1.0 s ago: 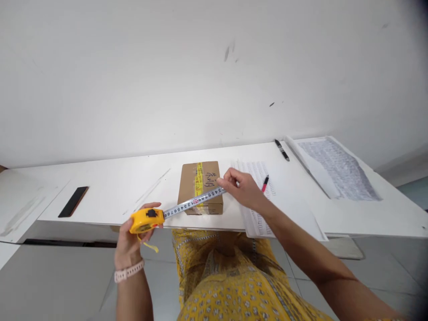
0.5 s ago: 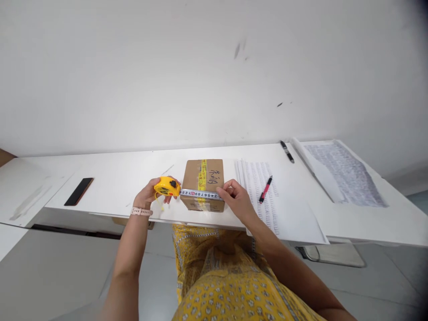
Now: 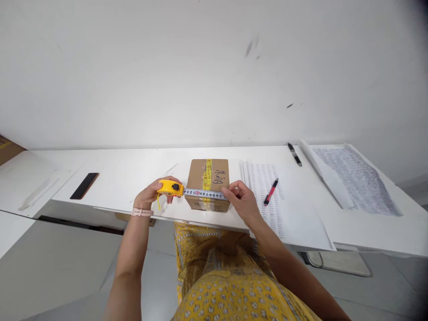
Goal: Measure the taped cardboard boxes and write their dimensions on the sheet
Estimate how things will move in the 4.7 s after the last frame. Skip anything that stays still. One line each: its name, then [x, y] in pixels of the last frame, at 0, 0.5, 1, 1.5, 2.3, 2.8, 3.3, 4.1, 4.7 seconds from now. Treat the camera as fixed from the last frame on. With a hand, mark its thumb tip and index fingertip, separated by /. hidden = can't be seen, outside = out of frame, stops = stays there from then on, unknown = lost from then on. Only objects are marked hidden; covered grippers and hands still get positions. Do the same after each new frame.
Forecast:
yellow tape measure: [171, 187] [183, 242] [173, 237] [195, 198] [208, 205] [205, 207] [187, 230] [248, 214] [264, 181]
cardboard box with yellow tape: [208, 185] [208, 185] [208, 184] [205, 170] stops
red and black pen: [271, 192] [271, 192] [271, 192] [271, 192] [271, 192] [271, 192] [271, 192] [271, 192] [293, 191]
left hand: [164, 186]/[181, 185] [174, 265]/[201, 223] [160, 246]/[182, 219] [188, 199]/[199, 185] [212, 214]/[207, 191] [205, 212]/[208, 193] [180, 241]/[190, 210] [249, 229]/[245, 185] [264, 188]/[266, 167]
right hand: [223, 188]/[230, 194] [228, 201]/[239, 207] [212, 207]/[210, 184] [212, 151]/[207, 147] [214, 149]/[203, 150] [214, 149]/[204, 150] [202, 190]/[195, 186] [292, 194]/[286, 186] [294, 184]/[285, 180]

